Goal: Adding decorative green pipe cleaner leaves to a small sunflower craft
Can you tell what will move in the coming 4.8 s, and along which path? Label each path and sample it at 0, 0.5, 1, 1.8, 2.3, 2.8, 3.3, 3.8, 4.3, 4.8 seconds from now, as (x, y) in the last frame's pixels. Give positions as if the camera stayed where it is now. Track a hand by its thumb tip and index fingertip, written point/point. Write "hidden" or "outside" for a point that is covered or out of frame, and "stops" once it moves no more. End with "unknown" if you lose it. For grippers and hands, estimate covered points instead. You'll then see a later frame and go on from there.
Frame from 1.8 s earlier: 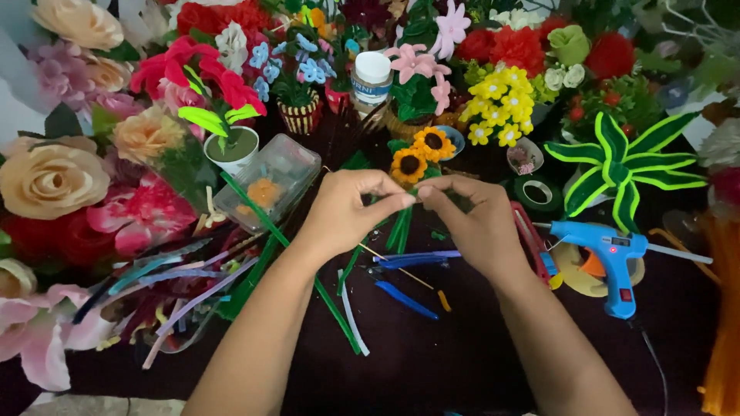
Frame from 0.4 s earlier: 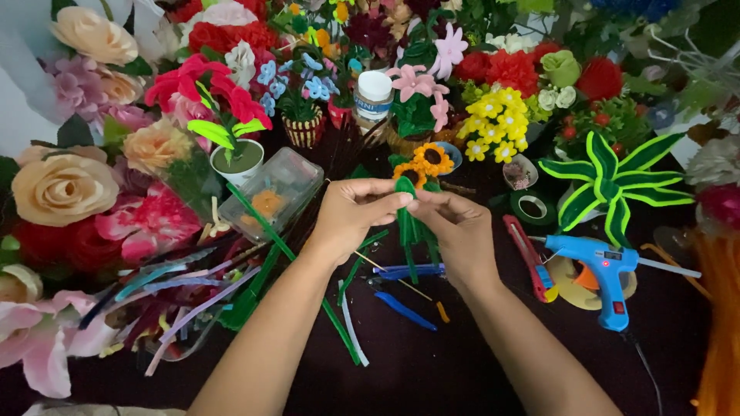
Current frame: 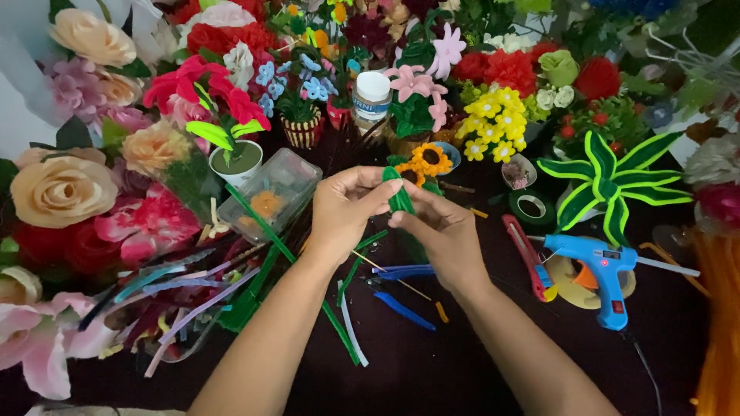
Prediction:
bundle of green pipe cleaners: (398, 196) (393, 195) (399, 199) (433, 172) (387, 202) (344, 184) (335, 179) (330, 175) (319, 167) (299, 159)
wooden skewer: (388, 274) (388, 274) (388, 274) (388, 274) (388, 274) (388, 274) (388, 274) (388, 274) (356, 248) (360, 231)
blue-handled cutting pliers: (400, 290) (400, 290) (400, 290) (400, 290) (400, 290) (400, 290) (396, 287) (423, 260) (419, 265) (419, 265)
left hand: (402, 184)/(397, 173) (403, 183)/(401, 167) (405, 199)/(404, 164) (415, 229)/(408, 184) (376, 222)/(402, 177) (353, 161)/(359, 156) (338, 148)/(340, 140) (332, 146)/(329, 133) (317, 140)/(312, 128) (290, 137)/(289, 132)
right hand: (389, 214)/(400, 181) (401, 203)/(401, 180) (414, 198)/(412, 188) (470, 178)/(467, 173) (411, 201)/(412, 192) (411, 236)/(396, 228) (409, 271)/(397, 260) (420, 242)/(415, 233) (380, 254)/(378, 248) (410, 230)/(389, 214)

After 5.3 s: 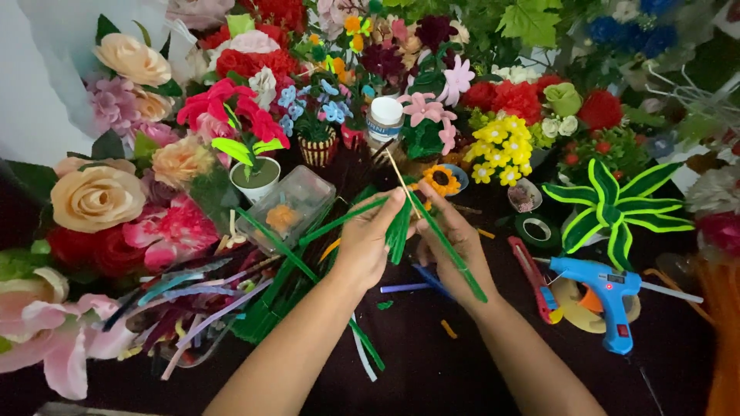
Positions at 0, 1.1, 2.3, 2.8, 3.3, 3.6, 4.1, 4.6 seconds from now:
bundle of green pipe cleaners: (404, 217) (401, 221) (396, 235) (400, 238) (405, 234) (413, 233) (408, 233) (406, 234)
wooden skewer: (409, 200) (422, 221) (424, 246) (434, 246) (437, 239) (443, 225) stops
left hand: (405, 192)/(411, 194) (413, 198)/(412, 196) (416, 216)/(423, 217) (420, 217)/(421, 217) (421, 213)/(423, 215) (424, 220)/(425, 213) (415, 219)/(418, 219) (412, 217)/(411, 224)
right hand: (422, 223)/(423, 185) (408, 230)/(407, 234) (418, 243)/(404, 255) (423, 235)/(416, 232) (428, 233)/(424, 219) (427, 224)/(426, 213) (430, 226)/(419, 233) (418, 230)/(416, 216)

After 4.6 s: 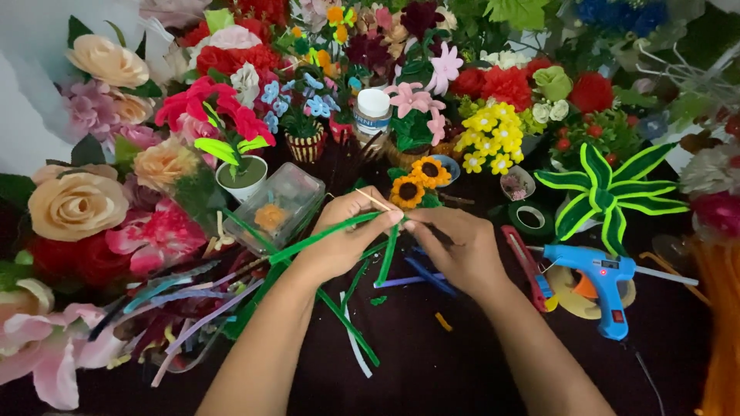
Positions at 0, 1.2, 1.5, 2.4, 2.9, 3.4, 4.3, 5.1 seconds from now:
bundle of green pipe cleaners: (393, 229) (384, 238) (385, 245) (392, 225) (388, 225) (392, 222) (390, 231) (386, 229)
wooden skewer: (414, 223) (433, 251) (431, 264) (416, 219) (439, 235) (417, 216) (421, 238) (416, 234)
left hand: (398, 212)/(398, 219) (408, 217)/(402, 225) (409, 226)/(403, 231) (396, 201)/(396, 207) (397, 204)/(395, 213) (394, 202)/(392, 207) (398, 213)/(395, 220) (392, 212)/(390, 220)
right hand: (406, 225)/(404, 210) (410, 238)/(404, 230) (408, 242)/(408, 235) (413, 221)/(410, 217) (403, 224)/(396, 223) (415, 218)/(413, 214) (427, 217)/(424, 214) (426, 213)/(422, 211)

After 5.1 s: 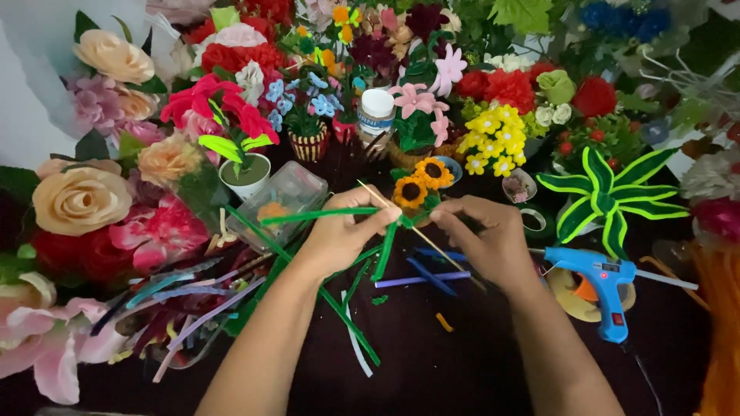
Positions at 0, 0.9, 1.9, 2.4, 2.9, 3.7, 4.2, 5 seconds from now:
bundle of green pipe cleaners: (391, 229) (387, 225) (388, 225) (374, 213) (384, 223) (376, 210) (383, 211) (377, 220)
wooden skewer: (421, 235) (418, 231) (420, 232) (428, 216) (415, 227) (422, 209) (415, 215) (418, 235)
left hand: (398, 212)/(396, 220) (393, 207)/(392, 214) (391, 207)/(390, 215) (382, 189)/(382, 197) (387, 205)/(388, 213) (379, 183)/(380, 190) (385, 193)/(387, 200) (388, 195)/(386, 204)
right hand: (431, 213)/(428, 211) (429, 215)/(425, 213) (427, 216)/(426, 214) (411, 223)/(405, 223) (426, 221)/(426, 216) (409, 214)/(404, 209) (429, 216)/(431, 208) (417, 227)/(416, 225)

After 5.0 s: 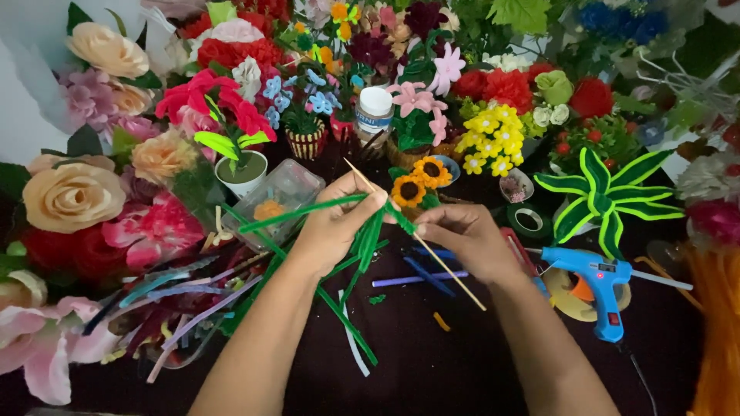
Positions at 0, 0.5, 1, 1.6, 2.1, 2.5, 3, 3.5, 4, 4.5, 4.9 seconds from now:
bundle of green pipe cleaners: (375, 220) (378, 208) (377, 213) (379, 208) (376, 213) (378, 213) (379, 209) (369, 203) (368, 203) (374, 204) (342, 187)
wooden skewer: (415, 235) (406, 200) (410, 213) (406, 206) (407, 217) (408, 215) (403, 208) (395, 204) (394, 203) (398, 202) (415, 209)
left hand: (386, 194)/(383, 203) (373, 187)/(374, 201) (380, 186)/(380, 193) (379, 187)/(378, 202) (378, 187)/(378, 194) (378, 187)/(379, 196) (378, 186)/(376, 198) (368, 179)/(367, 193) (365, 178)/(366, 190) (379, 188)/(384, 183) (341, 170)/(345, 162)
right hand: (414, 227)/(413, 225) (420, 215)/(421, 211) (415, 226)/(409, 223) (415, 217)/(420, 212) (424, 219)/(415, 215) (419, 228)/(414, 215) (415, 215)/(412, 210) (444, 200)/(439, 189) (428, 207)/(427, 212) (415, 218)/(417, 192) (422, 219)/(420, 203)

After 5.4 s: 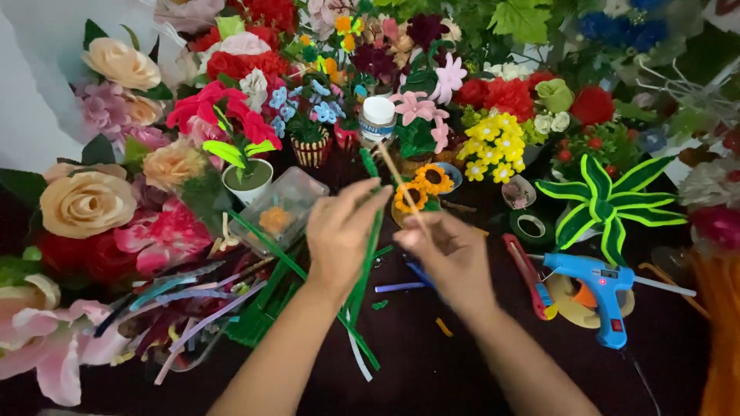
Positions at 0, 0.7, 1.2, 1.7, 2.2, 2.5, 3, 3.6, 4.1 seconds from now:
bundle of green pipe cleaners: (372, 220) (379, 210) (412, 224) (386, 199) (390, 206) (382, 216) (390, 213) (395, 213) (383, 217)
wooden skewer: (409, 201) (408, 199) (426, 196) (404, 201) (403, 203) (400, 204) stops
left hand: (379, 200)/(384, 193) (384, 208)/(404, 192) (402, 212)/(408, 209) (366, 186)/(375, 180) (373, 193)/(388, 181) (382, 204)/(386, 174) (382, 195)/(388, 188) (377, 191)/(389, 195) (381, 193)/(390, 201)
right hand: (400, 235)/(403, 219) (406, 233)/(408, 221) (443, 217)/(437, 215) (422, 218)/(414, 209) (427, 219)/(412, 204) (422, 220)/(407, 202) (422, 221)/(410, 203) (411, 224)/(407, 207) (404, 224)/(402, 214)

